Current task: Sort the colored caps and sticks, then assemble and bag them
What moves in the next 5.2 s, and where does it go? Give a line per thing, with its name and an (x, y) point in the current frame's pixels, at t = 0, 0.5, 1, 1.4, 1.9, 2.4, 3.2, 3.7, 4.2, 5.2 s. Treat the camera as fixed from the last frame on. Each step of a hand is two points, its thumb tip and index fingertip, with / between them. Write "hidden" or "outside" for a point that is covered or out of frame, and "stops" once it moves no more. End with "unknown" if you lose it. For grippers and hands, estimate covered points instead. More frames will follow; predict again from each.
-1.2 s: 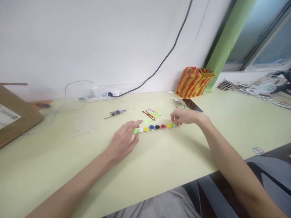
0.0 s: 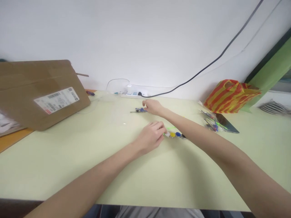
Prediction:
blue round cap: (142, 110) (146, 102) (168, 129) (166, 133) (168, 133) (168, 133) (159, 132) (162, 128) (167, 136) hidden
blue arrow stick: (141, 109) (145, 100) (167, 126) (166, 132) (171, 133) (171, 132) (184, 115) (180, 117) (176, 118) (176, 118)
left hand: (161, 133)/(167, 135) (157, 125)/(161, 125) (178, 132)/(173, 132) (174, 135)/(170, 134) (174, 137)/(176, 135) (172, 137)/(176, 136) (171, 133)/(169, 136) (169, 134)/(173, 117) (174, 143)/(179, 120) (189, 144)/(205, 136)
right hand: (145, 109)/(144, 107) (146, 105)/(146, 104) (169, 136)/(176, 137) (174, 135)/(175, 134) (178, 131)/(177, 132) (178, 132)/(176, 133) (185, 116)/(182, 120) (175, 128)/(172, 128) (174, 136)/(173, 137) (207, 134)/(198, 119)

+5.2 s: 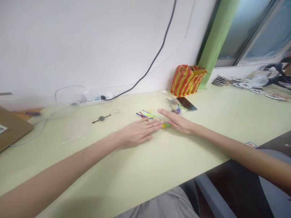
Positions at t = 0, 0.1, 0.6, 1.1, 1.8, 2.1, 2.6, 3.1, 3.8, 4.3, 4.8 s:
left hand: (154, 138)/(165, 127) (158, 137)/(170, 126) (172, 135)/(182, 125) (171, 135)/(179, 125) (144, 140)/(155, 128) (145, 140)/(155, 130) (143, 143)/(153, 130) (127, 152)/(140, 136) (125, 154)/(137, 135) (117, 129)/(126, 115) (112, 136)/(122, 126)
right hand: (167, 123)/(158, 112) (168, 119)/(161, 107) (176, 108)/(172, 97) (175, 109)/(171, 99) (165, 130)/(155, 121) (164, 134)/(153, 127) (163, 136)/(152, 127) (151, 142)/(138, 132) (148, 144)/(135, 132) (150, 131)/(143, 123) (145, 137)/(144, 133)

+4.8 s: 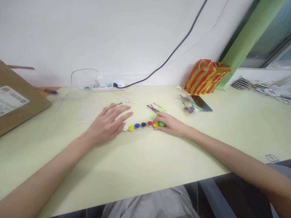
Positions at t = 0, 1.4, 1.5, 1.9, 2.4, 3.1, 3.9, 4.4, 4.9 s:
white round cap: (128, 100) (136, 97) (138, 101) (154, 116) (146, 126) (145, 127) (148, 136) (149, 132) (146, 128)
white arrow stick: (129, 102) (135, 96) (139, 101) (156, 116) (148, 127) (148, 126) (151, 130) (158, 108) (158, 108)
left hand: (123, 123)/(135, 114) (111, 111)/(118, 102) (122, 109)/(124, 98) (141, 122)/(145, 118) (146, 129)/(148, 123) (146, 130)/(147, 127) (148, 137)/(148, 137) (147, 134)/(149, 133) (146, 132)/(144, 128)
right hand: (155, 129)/(154, 126) (136, 96)/(135, 97) (139, 98)/(139, 102) (154, 114)/(154, 116) (150, 125)/(151, 126) (147, 128)/(150, 129) (150, 132)/(154, 133) (163, 106)/(159, 99) (148, 128)/(147, 130)

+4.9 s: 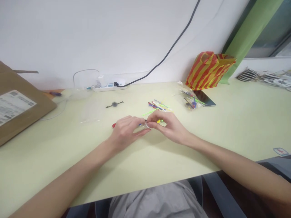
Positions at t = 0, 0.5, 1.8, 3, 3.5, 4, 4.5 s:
white round cap: (147, 125) (162, 111) (175, 119) stops
black round cap: (115, 104) (115, 104) (115, 104) (138, 104) (146, 119) (146, 122) (148, 122)
black arrow stick: (115, 104) (115, 104) (115, 104) (145, 103) (147, 119) (148, 121) (151, 121)
left hand: (148, 128)/(145, 125) (145, 125)/(145, 124) (142, 125)/(142, 130) (143, 126)/(142, 131) (146, 123)/(148, 117) (147, 125)/(148, 120) (147, 125)/(147, 125)
right hand: (149, 124)/(148, 126) (166, 110)/(165, 114) (178, 115)/(176, 116) (139, 106)/(142, 107) (147, 120)/(146, 121) (147, 125)/(151, 125) (150, 124)/(148, 124)

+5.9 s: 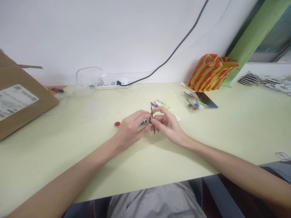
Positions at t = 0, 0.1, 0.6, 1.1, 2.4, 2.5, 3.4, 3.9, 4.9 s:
black round cap: (151, 121) (150, 121) (152, 129) (153, 134) (155, 132) (155, 131) (156, 134) (155, 135) (154, 125)
black arrow stick: (153, 120) (153, 121) (156, 127) (158, 131) (176, 112) (176, 113) (153, 117) (149, 113) (156, 109)
left hand: (150, 124)/(154, 120) (150, 124)/(154, 121) (151, 130)/(154, 130) (154, 134)/(157, 135) (153, 134)/(156, 132) (153, 133)/(156, 131) (155, 135)/(156, 135) (155, 135)/(156, 135) (157, 133)/(154, 126)
right hand: (151, 120)/(153, 116) (152, 119)/(154, 117) (153, 128)/(154, 125) (154, 132)/(155, 128) (170, 104)/(172, 91) (170, 103)/(173, 88) (151, 115)/(148, 111) (152, 112)/(152, 113) (156, 123)/(153, 125)

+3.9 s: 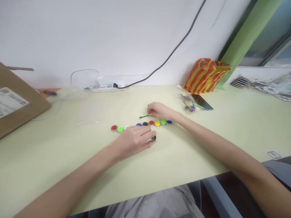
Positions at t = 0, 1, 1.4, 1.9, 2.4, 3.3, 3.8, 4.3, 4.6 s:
black round cap: (154, 138) (153, 129) (183, 118) (180, 120) stops
black arrow stick: (146, 116) (154, 112) (154, 112) (154, 112) (154, 112) (154, 112) (151, 111) (147, 109) (150, 108)
bunch of colored sticks: (159, 108) (159, 108) (159, 108) (159, 108) (158, 108) (157, 108) (153, 107) (147, 107) (154, 106)
left hand: (154, 139)/(154, 138) (155, 136)/(153, 130) (150, 132)/(156, 125) (151, 135)/(159, 129) (152, 136)/(160, 131) (149, 134)/(159, 130) (149, 134)/(159, 130) (148, 133)/(161, 129) (149, 134)/(164, 128)
right hand: (150, 115)/(150, 116) (155, 126)/(152, 129) (186, 118)/(186, 119) (169, 105)/(168, 99) (164, 105)/(159, 104) (160, 104)/(160, 105) (157, 110)/(150, 103) (153, 106)/(144, 105) (175, 100)/(171, 90)

